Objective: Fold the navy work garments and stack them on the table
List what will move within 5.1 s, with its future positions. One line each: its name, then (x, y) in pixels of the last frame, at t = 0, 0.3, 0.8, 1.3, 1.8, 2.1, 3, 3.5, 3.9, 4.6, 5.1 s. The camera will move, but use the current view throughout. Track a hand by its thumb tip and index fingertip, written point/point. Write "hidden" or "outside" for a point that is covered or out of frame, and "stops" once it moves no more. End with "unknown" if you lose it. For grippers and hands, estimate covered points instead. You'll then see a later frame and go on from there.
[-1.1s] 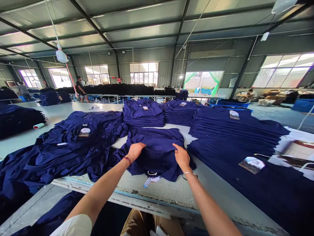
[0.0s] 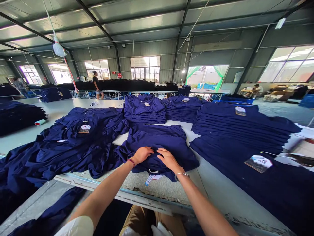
navy work garment with hang tag: (157, 149) (157, 148) (157, 149) (156, 148) (158, 153) (157, 155) (157, 153) (157, 153) (157, 152) (157, 156) (157, 159)
left hand: (150, 155)/(155, 154) (154, 169)/(156, 154) (153, 170)/(155, 159) (141, 165)/(151, 164) (151, 155)/(152, 152) (153, 144)/(153, 139) (147, 129)/(148, 127) (145, 126)/(146, 127) (144, 125)/(146, 126) (137, 132)/(139, 133) (132, 157)/(135, 159)
right hand: (158, 156)/(155, 152) (159, 166)/(159, 155) (159, 166)/(158, 159) (168, 169)/(159, 163) (162, 152)/(160, 152) (160, 145)/(160, 141) (166, 130)/(165, 128) (168, 129)/(167, 128) (170, 129)/(168, 127) (183, 138)/(178, 140) (182, 172)/(172, 166)

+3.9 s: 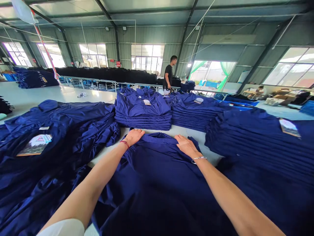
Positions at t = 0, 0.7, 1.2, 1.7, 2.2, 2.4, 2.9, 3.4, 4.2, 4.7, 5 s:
navy work garment with hang tag: (157, 182) (159, 219) (159, 218) (161, 232) (161, 213) (160, 212) (158, 209) (153, 211) (158, 214) (160, 212) (152, 206)
left hand: (141, 135)/(143, 135) (125, 161)/(130, 161) (114, 209)/(120, 209) unknown
right hand: (179, 144)/(175, 141) (214, 188)/(201, 185) outside outside (161, 205)/(164, 184) (162, 199)/(164, 182) (181, 186)/(187, 174) (180, 186)/(184, 173) (119, 183)/(121, 167) (143, 172)/(145, 162) (157, 180)/(161, 168)

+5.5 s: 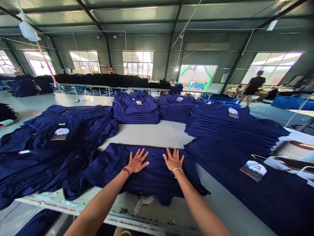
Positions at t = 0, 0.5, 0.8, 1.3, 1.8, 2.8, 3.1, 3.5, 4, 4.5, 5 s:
navy work garment with hang tag: (150, 172) (147, 170) (147, 169) (148, 156) (150, 166) (145, 169) stops
left hand: (149, 162)/(148, 153) (134, 199)/(143, 177) (128, 182)/(136, 179) (133, 154)/(135, 154) (136, 137)/(139, 139) (139, 142)/(142, 139) (141, 144)/(144, 143) (144, 145)/(145, 143) (143, 145)/(144, 146) (141, 145)/(143, 146) (145, 146)/(145, 145)
right hand: (165, 154)/(169, 148) (155, 199)/(151, 178) (162, 190)/(155, 180) (165, 157)/(160, 154) (164, 137)/(160, 138) (158, 147)/(158, 141) (157, 147)/(156, 147) (158, 147)/(156, 146) (150, 147)/(151, 148) stops

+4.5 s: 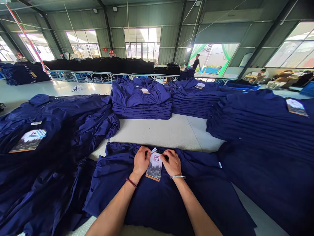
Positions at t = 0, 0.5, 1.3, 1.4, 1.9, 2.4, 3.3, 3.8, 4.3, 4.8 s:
navy work garment with hang tag: (157, 190) (158, 189) (159, 188) (161, 188) (158, 187) (161, 187) (160, 182) (159, 182) (155, 178) (160, 196)
left hand: (148, 152)/(151, 153) (153, 154)/(154, 153) (155, 156)/(158, 153) (156, 158)/(158, 152) (156, 158)/(158, 152) (150, 160)/(153, 157) (147, 176)/(147, 163) (134, 173)/(137, 160) (118, 169)/(112, 150) unknown
right hand: (161, 155)/(162, 157) (161, 155)/(161, 158) (167, 153)/(165, 155) (167, 154)/(165, 155) (169, 152)/(165, 153) (179, 165)/(176, 164) (182, 178)/(181, 168) (194, 183)/(192, 173) (209, 188)/(208, 170) (228, 200)/(210, 178)

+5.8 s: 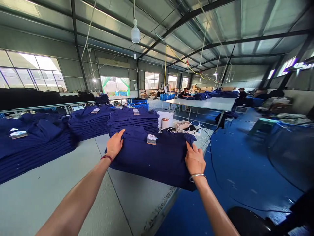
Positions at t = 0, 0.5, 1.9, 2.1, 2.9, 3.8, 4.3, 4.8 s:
navy work garment with hang tag: (152, 156) (153, 158) (139, 149) (139, 149) hidden hidden hidden hidden
left hand: (121, 139)/(123, 130) (134, 147)/(133, 142) (110, 175)/(113, 167) (88, 186)/(93, 176) outside unknown
right hand: (188, 152)/(186, 142) (173, 152)/(176, 144) unknown

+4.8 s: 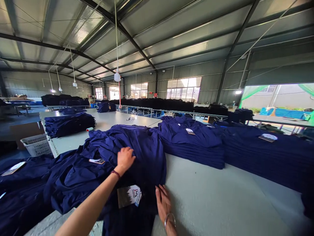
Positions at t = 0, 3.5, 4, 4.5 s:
navy work garment with hang tag: (135, 184) (229, 226) (227, 234) outside
left hand: (133, 158)/(133, 153) (185, 158)/(190, 151) (170, 193)/(170, 185) unknown
right hand: (156, 189)/(154, 187) (258, 221)/(268, 217) outside/(240, 233) outside/(242, 235)

